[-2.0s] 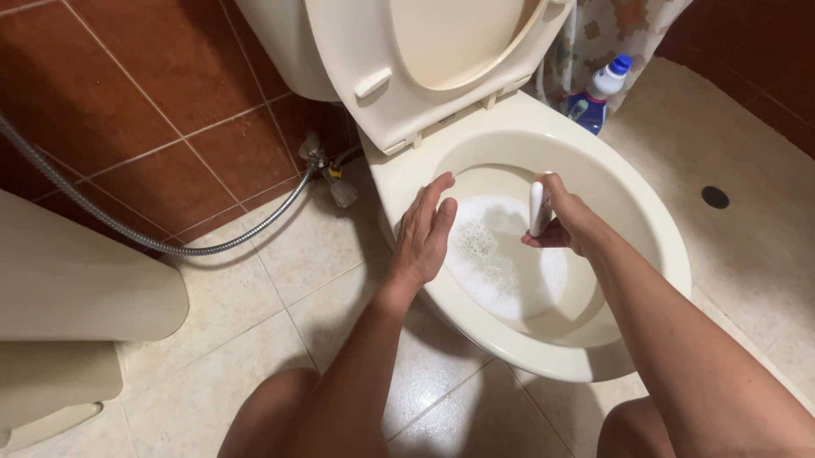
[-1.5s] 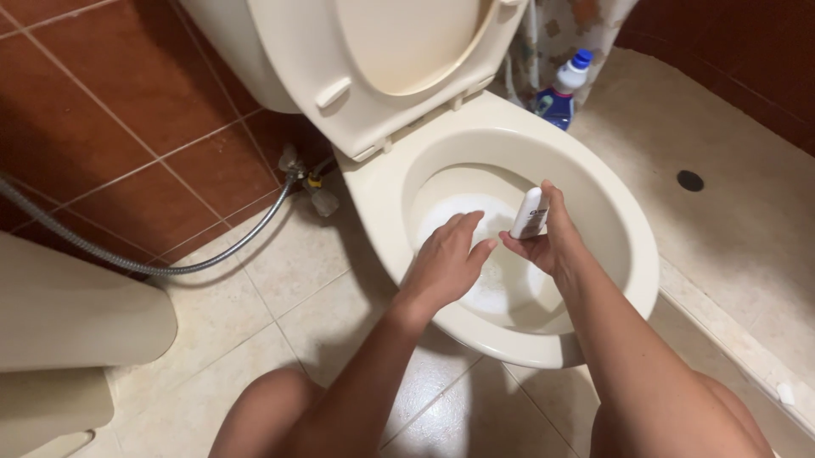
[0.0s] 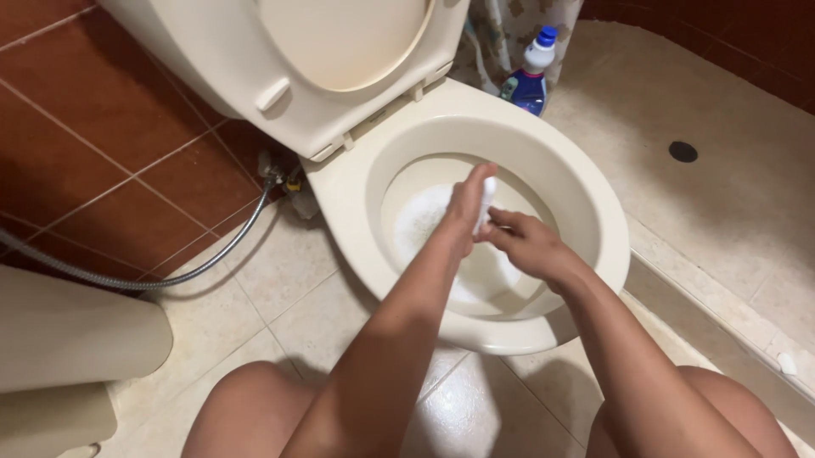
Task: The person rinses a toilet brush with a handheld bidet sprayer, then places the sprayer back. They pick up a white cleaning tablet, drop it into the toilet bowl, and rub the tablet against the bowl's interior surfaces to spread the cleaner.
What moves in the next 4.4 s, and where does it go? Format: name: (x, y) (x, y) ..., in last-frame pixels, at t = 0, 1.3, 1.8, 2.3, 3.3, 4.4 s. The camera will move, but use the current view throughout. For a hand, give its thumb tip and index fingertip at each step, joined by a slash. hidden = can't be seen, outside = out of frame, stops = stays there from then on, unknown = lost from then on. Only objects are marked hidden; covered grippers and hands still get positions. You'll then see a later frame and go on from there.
small flat white spray bottle: (485, 204) (480, 189) (510, 200) (526, 219) (494, 189) (506, 261)
left hand: (492, 164)/(494, 189) (494, 164)/(465, 178) (528, 179)/(504, 193) (553, 202)/(535, 214) (514, 185)/(470, 193) (528, 260)/(506, 263)
right hand: (490, 225)/(486, 215) (607, 178)/(593, 174) (617, 173)/(602, 171) (614, 174)/(599, 171) (604, 178)/(591, 175) (592, 181)/(579, 176)

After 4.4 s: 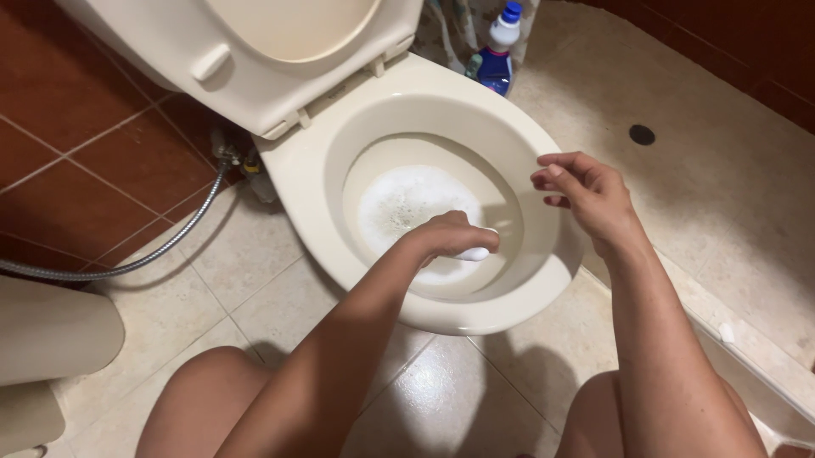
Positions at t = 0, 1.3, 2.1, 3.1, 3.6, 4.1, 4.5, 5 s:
small flat white spray bottle: (471, 249) (476, 245) (451, 244) (435, 197) (444, 196) (444, 190) (427, 192) (418, 194)
left hand: (492, 248)/(472, 251) (367, 226)/(358, 206) (369, 220)/(373, 201) (289, 218)/(313, 200) stops
right hand: (553, 167)/(541, 162) (468, 261)/(463, 251) (447, 256)/(437, 249) (423, 169)/(441, 183) (437, 165)/(452, 184) (441, 157)/(456, 177) (417, 163)/(438, 178) (402, 172)/(421, 188)

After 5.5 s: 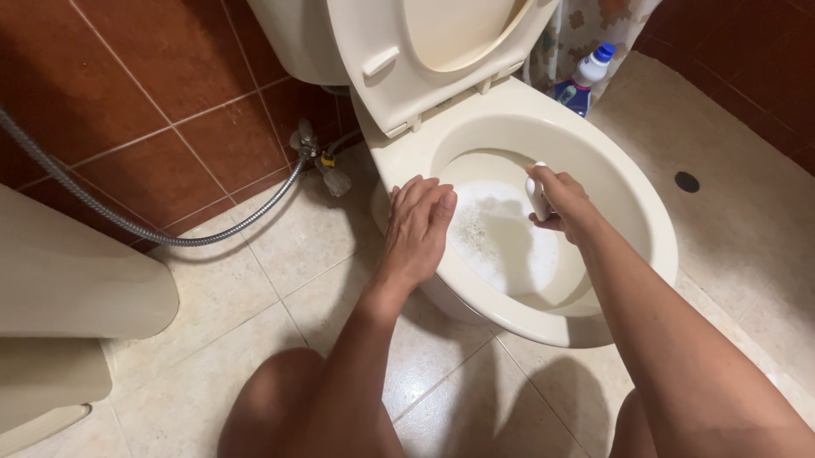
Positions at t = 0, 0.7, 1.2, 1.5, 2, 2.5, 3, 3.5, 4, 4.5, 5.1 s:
small flat white spray bottle: (537, 193) (541, 194) (539, 196) (545, 193) (548, 198) (572, 222) (581, 220) (575, 212) (575, 203) (505, 196) (510, 191)
left hand: (448, 195)/(449, 188) (449, 193)/(451, 188) (452, 193)/(453, 188) (455, 195)/(455, 190) (470, 202)/(462, 192) (483, 201)/(472, 192) (492, 205)/(479, 195) (494, 208)/(480, 197) (490, 210)/(477, 200) (451, 192)/(452, 188) (448, 190)/(450, 185)
right hand: (532, 168)/(538, 185) (532, 177)/(541, 189) (525, 184)/(543, 185) (529, 207)/(555, 185) (535, 218)/(550, 179) (575, 248)/(568, 206) (584, 245)/(580, 205) (576, 238)/(571, 192) (579, 231)/(570, 182) (504, 167)/(507, 189) (519, 158)/(522, 187)

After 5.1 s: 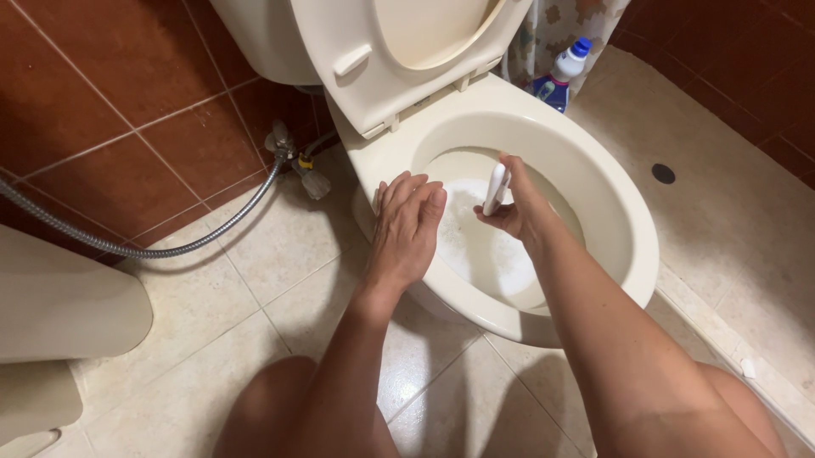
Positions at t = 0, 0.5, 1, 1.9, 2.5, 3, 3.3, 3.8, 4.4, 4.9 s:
small flat white spray bottle: (495, 188) (507, 190) (500, 190) (487, 206) (542, 194) (519, 192) (521, 171) (551, 179) (529, 174) (528, 179)
left hand: (438, 191)/(438, 185) (437, 192)/(437, 186) (443, 194)/(419, 166) (411, 185)/(392, 148) (419, 191)/(398, 153) (500, 201)/(460, 182) (539, 159)/(499, 171) (566, 158)/(540, 167) (547, 138)/(520, 160) (547, 155)/(511, 173)
right hand: (503, 155)/(507, 184) (518, 159)/(517, 181) (507, 156)/(503, 179) (481, 180)/(478, 202) (562, 165)/(553, 190) (548, 165)/(519, 193) (551, 153)/(502, 173) (551, 204)/(545, 186) (602, 194)/(602, 182) (660, 175)/(655, 166)

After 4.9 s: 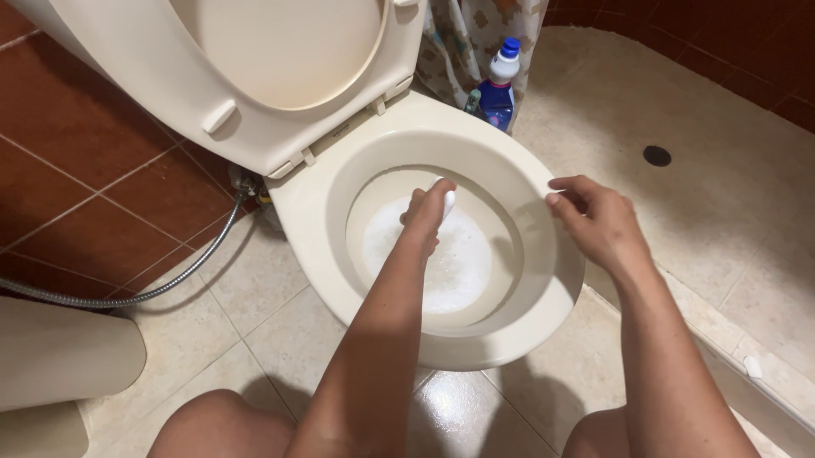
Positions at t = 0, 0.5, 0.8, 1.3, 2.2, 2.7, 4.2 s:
small flat white spray bottle: (446, 206) (471, 216) (457, 209) (483, 236) (462, 228) (454, 220) (432, 219)
left hand: (454, 184)/(436, 199) (483, 199)/(465, 210) (470, 193)/(439, 202) (502, 221)/(494, 235) (474, 208)/(460, 221) (467, 216)/(436, 221) (423, 260)/(390, 204)
right hand: (550, 199)/(553, 187) (573, 193)/(576, 184) (563, 200)/(564, 188) (542, 205)/(541, 194) (543, 213)/(542, 199) (538, 207)/(536, 194) (426, 186)/(417, 201)

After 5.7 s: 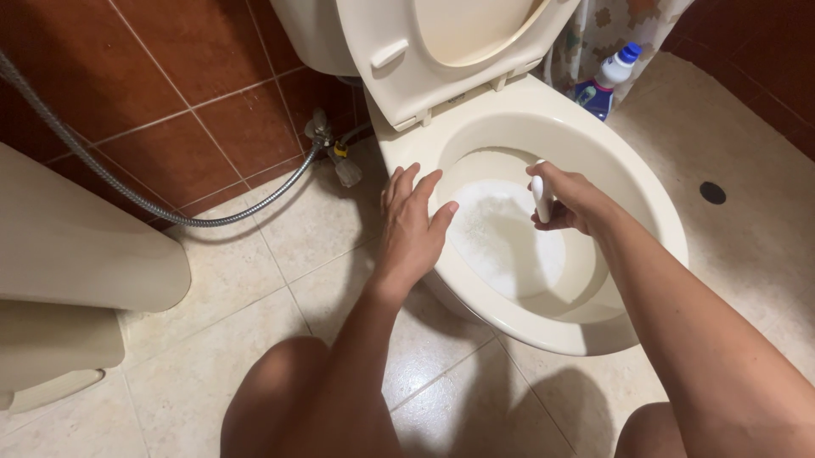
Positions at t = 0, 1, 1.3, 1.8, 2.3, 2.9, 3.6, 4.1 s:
small flat white spray bottle: (541, 197) (591, 227) (595, 216) (601, 210) (589, 218) (534, 212) (532, 195) (520, 203)
left hand: (454, 206)/(437, 173) (494, 219)/(481, 184) (499, 221)/(484, 187) (498, 223)/(484, 189) (497, 220)/(483, 188) (470, 206)/(455, 179) (447, 202)/(435, 178) (450, 203)/(435, 177)
right hand: (533, 168)/(532, 189) (588, 241)/(594, 222) (590, 242)/(595, 205) (594, 235)/(605, 202) (569, 208)/(573, 217) (522, 188)/(517, 205) (536, 161)/(529, 186) (525, 166)/(516, 192)

